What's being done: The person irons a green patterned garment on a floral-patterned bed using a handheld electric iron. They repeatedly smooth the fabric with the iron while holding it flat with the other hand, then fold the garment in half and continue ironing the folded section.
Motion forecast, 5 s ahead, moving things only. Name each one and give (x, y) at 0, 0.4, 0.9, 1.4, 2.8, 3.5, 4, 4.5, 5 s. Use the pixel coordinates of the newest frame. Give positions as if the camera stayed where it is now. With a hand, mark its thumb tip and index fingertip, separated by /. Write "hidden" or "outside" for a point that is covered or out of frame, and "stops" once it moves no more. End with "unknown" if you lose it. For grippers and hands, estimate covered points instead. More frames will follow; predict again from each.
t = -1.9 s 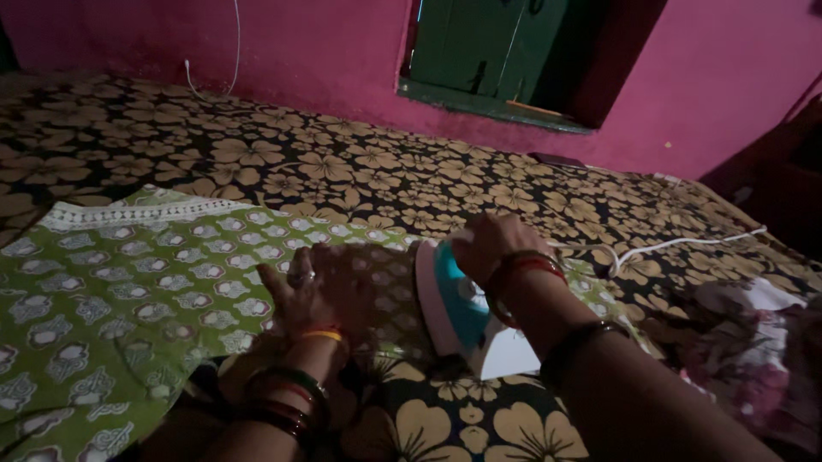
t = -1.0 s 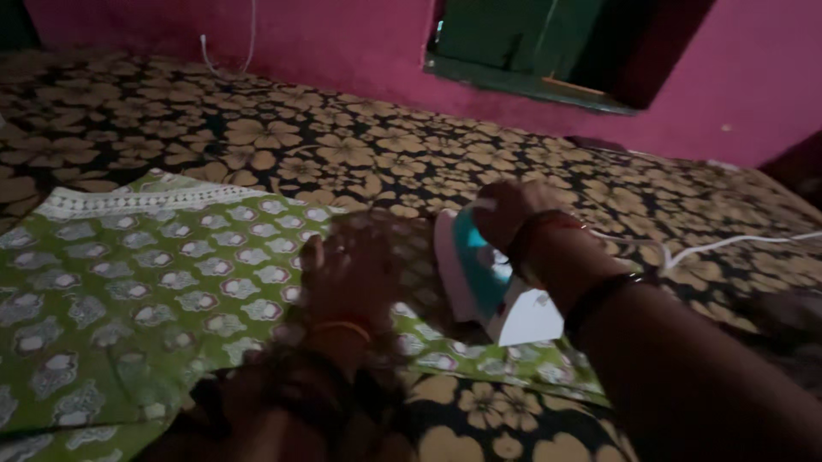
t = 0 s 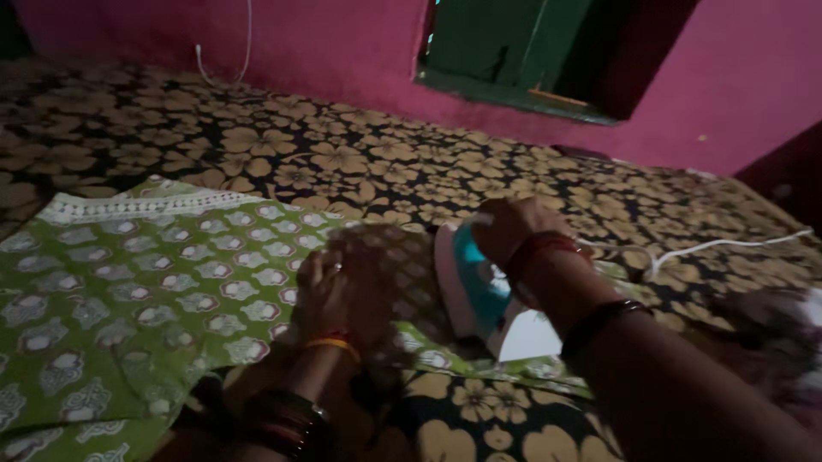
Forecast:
teal and white electric iron: (496, 290) (486, 262) (497, 307) (497, 300) (504, 313) (496, 266) (508, 315) (508, 304) (504, 276)
left hand: (391, 276)/(379, 240) (396, 277)/(379, 246) (390, 277)/(373, 247) (393, 280)/(376, 244) (388, 278)/(376, 251) (395, 271)/(385, 247) (389, 280)/(378, 257) (388, 279)/(377, 257) (396, 272)/(385, 250)
right hand: (475, 226)/(482, 212) (467, 205)/(477, 200) (485, 235)/(488, 220) (484, 226)/(494, 229) (495, 237)/(501, 244) (483, 201)/(495, 202) (497, 247)/(500, 231) (495, 227)/(505, 225) (487, 210)/(496, 210)

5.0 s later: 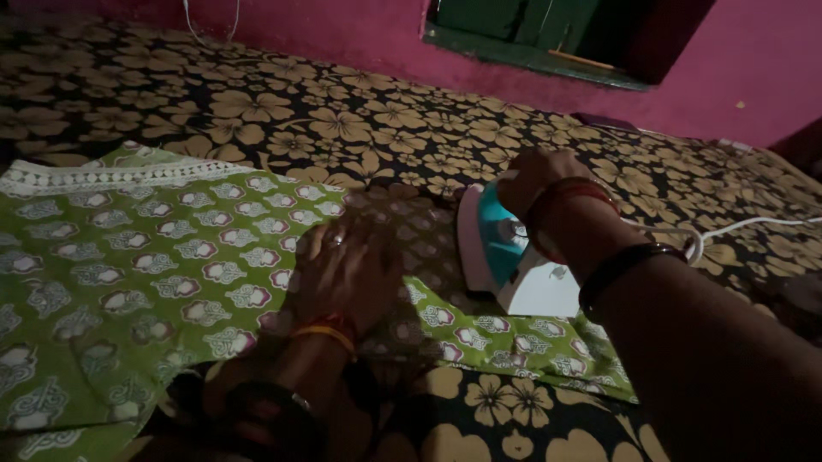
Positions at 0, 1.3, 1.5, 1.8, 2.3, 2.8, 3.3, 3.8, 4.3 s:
teal and white electric iron: (519, 249) (531, 263) (532, 247) (522, 249) (537, 294) (531, 264) (521, 255) (540, 303) (537, 256)
left hand: (399, 244)/(388, 220) (383, 247)/(373, 242) (386, 258)/(371, 253) (398, 251)/(381, 230) (373, 255)/(363, 245) (374, 250)/(363, 233) (386, 248)/(378, 223) (357, 245)/(363, 235) (356, 246)/(359, 238)
right hand: (502, 176)/(511, 177) (547, 219)/(541, 204) (564, 219)/(544, 191) (516, 176)/(526, 178) (526, 210)/(534, 206) (522, 190)/(529, 191) (531, 212)/(531, 201) (529, 227)/(538, 216) (533, 184)/(545, 190)

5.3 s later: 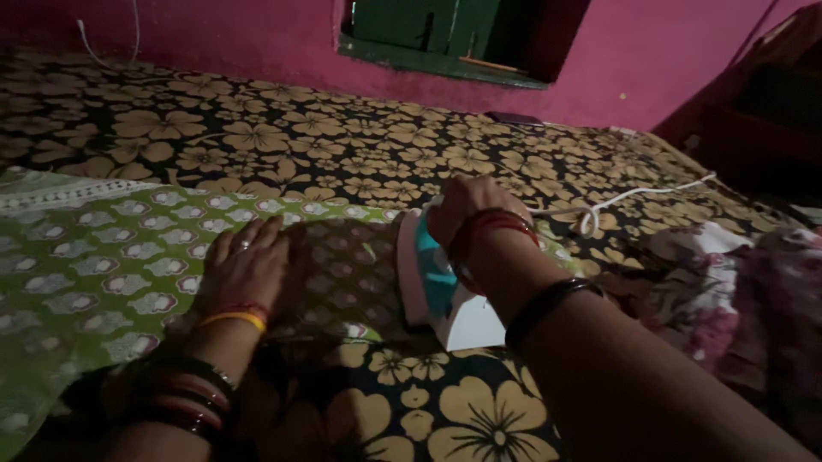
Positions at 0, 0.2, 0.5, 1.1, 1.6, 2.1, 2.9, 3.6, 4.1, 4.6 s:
teal and white electric iron: (450, 278) (445, 261) (444, 239) (455, 276) (450, 261) (444, 243) (464, 292) (450, 251) (458, 266) (478, 294)
left hand: (280, 261)/(282, 239) (280, 246)/(277, 218) (277, 239)/(285, 220) (291, 249)/(293, 237) (268, 287)/(275, 221) (367, 255)/(355, 211) (356, 262)/(347, 226) (356, 238)/(344, 216) (369, 243)/(358, 220) (371, 257)/(352, 227)
right hand: (433, 208)/(453, 206) (434, 193)/(454, 197) (432, 172)/(445, 176) (431, 209)/(438, 199) (438, 191)/(449, 195) (428, 189)/(436, 170) (447, 236)/(450, 212) (436, 195)/(439, 178) (443, 210)/(446, 199) (461, 234)/(463, 211)

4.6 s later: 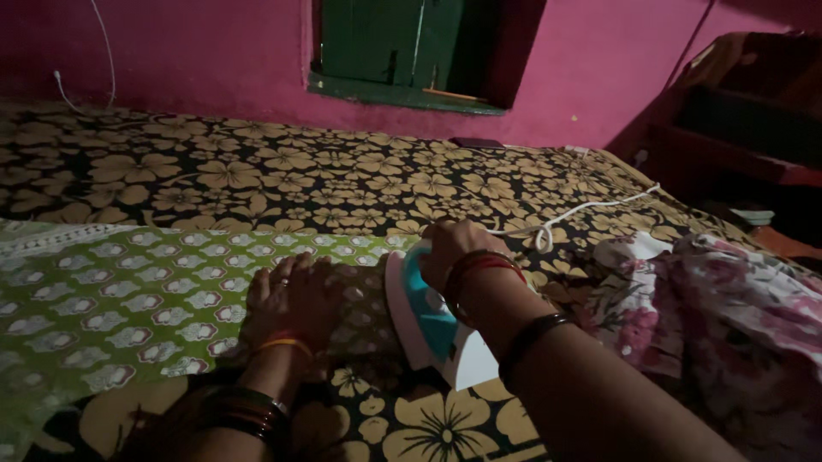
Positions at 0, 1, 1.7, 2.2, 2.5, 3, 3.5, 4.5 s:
teal and white electric iron: (441, 314) (451, 281) (463, 301) (464, 273) (464, 266) (474, 301) (481, 303) (482, 280)
left hand: (342, 284)/(324, 256) (381, 286)/(366, 247) (371, 282)/(348, 264) (399, 264)/(372, 233) (394, 258)/(380, 234) (373, 271)/(349, 243) (389, 302)/(354, 262) (399, 269)/(390, 249)
right hand: (421, 260)/(424, 237) (438, 228)/(443, 212) (460, 242)/(459, 232) (458, 222)/(460, 213) (460, 218)/(460, 207) (467, 244)/(472, 237) (482, 245)/(479, 241) (482, 229)/(483, 224)

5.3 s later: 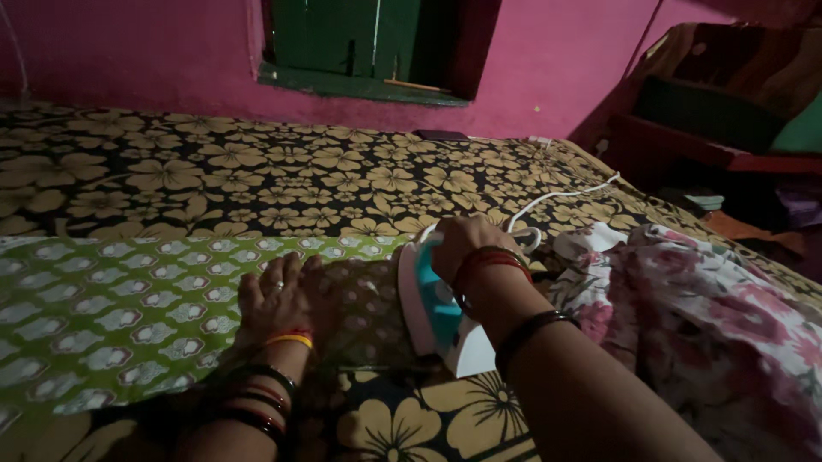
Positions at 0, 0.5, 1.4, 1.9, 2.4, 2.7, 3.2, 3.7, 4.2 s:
teal and white electric iron: (443, 271) (442, 267) (458, 311) (452, 304) (437, 273) (435, 258) (445, 279) (461, 329) (462, 329)
left hand: (336, 284)/(309, 258) (374, 273)/(345, 239) (350, 295)/(335, 265) (356, 299)/(329, 266) (366, 275)/(351, 244) (371, 269)/(356, 237) (368, 271)/(352, 252) (363, 318)/(351, 291) (385, 324)/(371, 293)
right hand: (444, 247)/(440, 238) (441, 220)/(440, 213) (449, 257)/(444, 233) (455, 252)/(454, 239) (440, 222)/(442, 217) (434, 213)/(436, 207) (430, 230)/(434, 213) (444, 275)/(448, 252) (452, 272)/(446, 249)

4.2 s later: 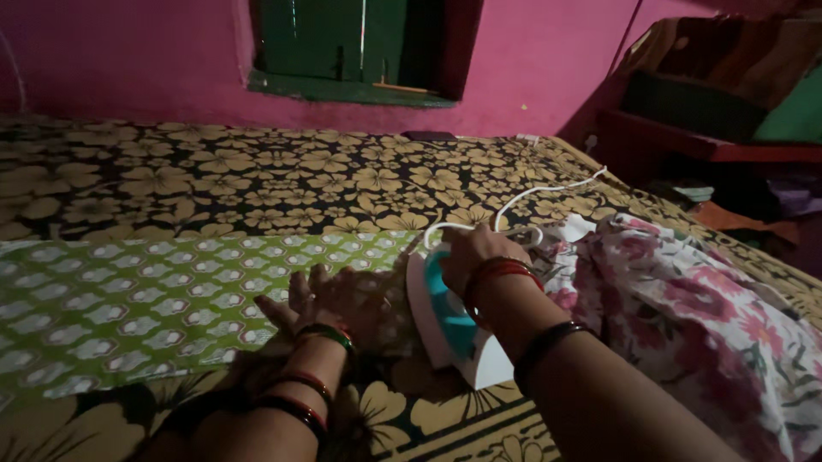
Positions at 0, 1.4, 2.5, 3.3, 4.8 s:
teal and white electric iron: (460, 314) (452, 280) (448, 316) (446, 259) (454, 315)
left hand: (388, 312)/(374, 285) (315, 298)/(334, 249) (364, 326)/(335, 298) (389, 281)/(385, 257) (366, 317)/(362, 302)
right hand: (449, 261)/(444, 241) (446, 230)/(445, 220) (450, 260)/(454, 252) (449, 216)/(455, 213) (435, 272)/(449, 245)

